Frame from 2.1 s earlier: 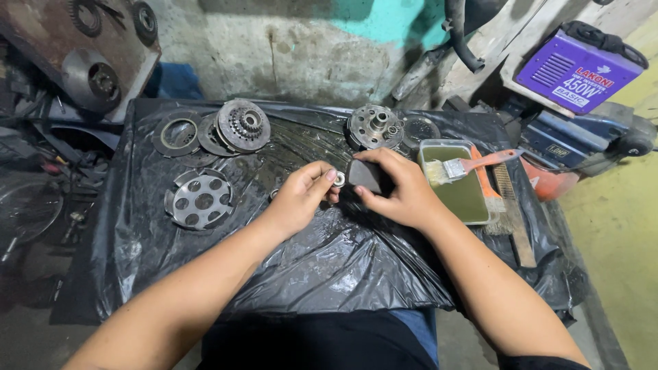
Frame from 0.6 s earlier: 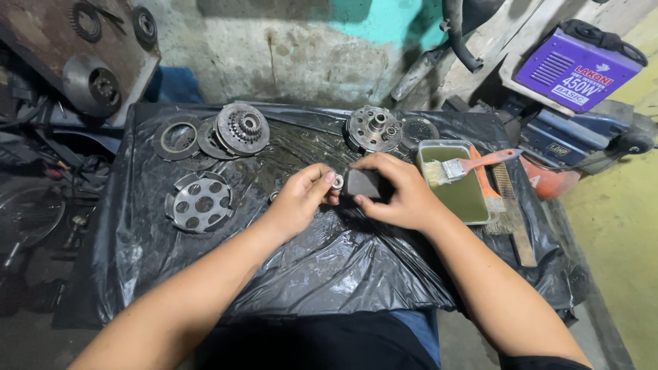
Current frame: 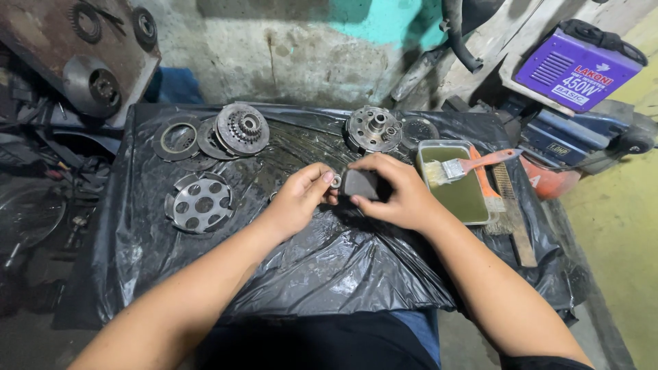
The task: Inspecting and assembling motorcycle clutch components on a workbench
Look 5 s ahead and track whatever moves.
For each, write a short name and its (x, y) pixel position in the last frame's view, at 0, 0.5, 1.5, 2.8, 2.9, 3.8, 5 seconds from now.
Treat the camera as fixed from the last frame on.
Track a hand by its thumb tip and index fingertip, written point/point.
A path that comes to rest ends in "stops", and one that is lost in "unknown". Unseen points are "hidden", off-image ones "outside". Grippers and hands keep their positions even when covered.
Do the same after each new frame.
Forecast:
small silver metal bearing: (335, 181) (337, 182) (337, 184) (336, 191) (334, 189) (335, 193) (329, 199)
dark block-shaped scrub brush: (361, 184) (363, 177) (364, 188) (363, 189) (360, 197) (360, 195) (355, 193)
left hand: (330, 173)/(338, 183) (332, 175)/(339, 182) (333, 175)/(341, 184) (337, 177)/(340, 193) (332, 173)/(337, 190) (336, 175)/(338, 195) (336, 173)/(332, 201)
right hand: (353, 198)/(353, 170) (356, 190)/(355, 160) (354, 203)/(353, 175) (354, 204)/(352, 175) (353, 212)/(347, 185) (353, 210)/(348, 183) (350, 207)/(346, 178)

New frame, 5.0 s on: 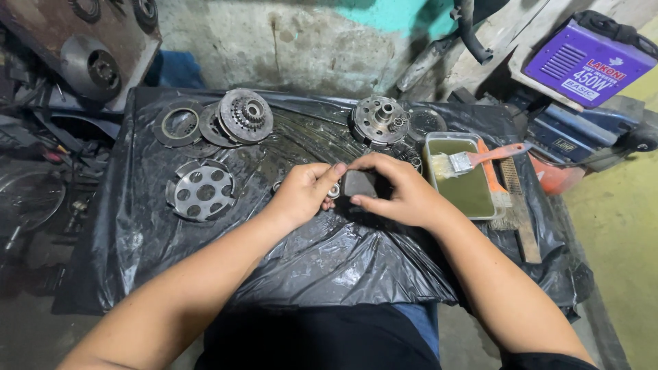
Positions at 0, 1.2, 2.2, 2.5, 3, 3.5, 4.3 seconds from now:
small silver metal bearing: (333, 190) (346, 190) (353, 178) stops
dark block-shaped scrub brush: (361, 185) (374, 188) (378, 180) stops
left hand: (341, 164)/(336, 193) (346, 169)/(349, 190) (347, 178)/(352, 174) (349, 179)/(352, 174) (349, 181)/(352, 174) (349, 181)/(351, 175) (344, 175)/(349, 170)

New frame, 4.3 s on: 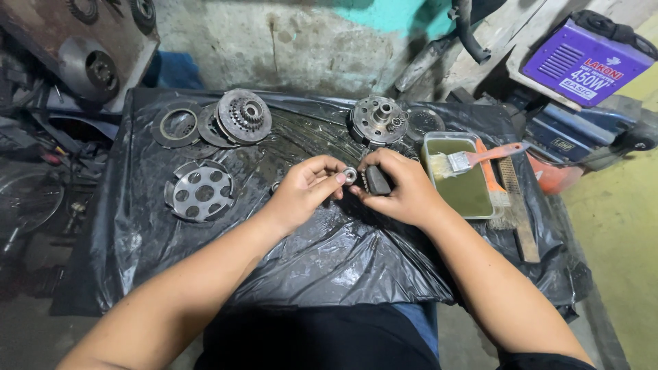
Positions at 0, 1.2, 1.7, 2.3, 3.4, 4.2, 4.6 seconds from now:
right hand: (357, 190)/(360, 171) (353, 196)/(361, 181) (351, 199)/(360, 184) (354, 197)/(361, 181) stops

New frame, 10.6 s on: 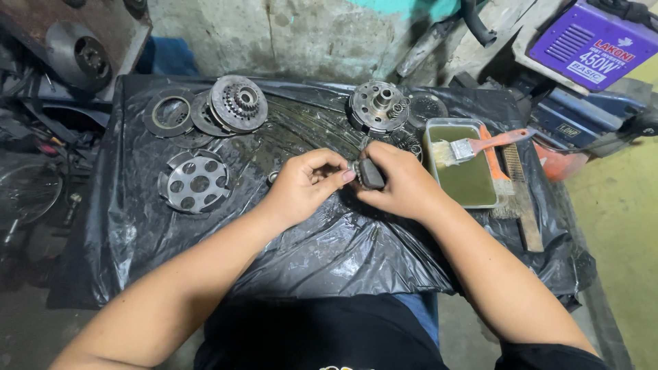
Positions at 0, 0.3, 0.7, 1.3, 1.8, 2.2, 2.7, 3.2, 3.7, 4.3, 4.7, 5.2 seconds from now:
left hand: (349, 174)/(348, 169) (351, 176)/(351, 173) (357, 184)/(356, 178) (353, 178)/(352, 174) (354, 179)/(353, 175) (357, 185)/(356, 180) (350, 176)/(352, 171) (343, 167)/(345, 160) stops

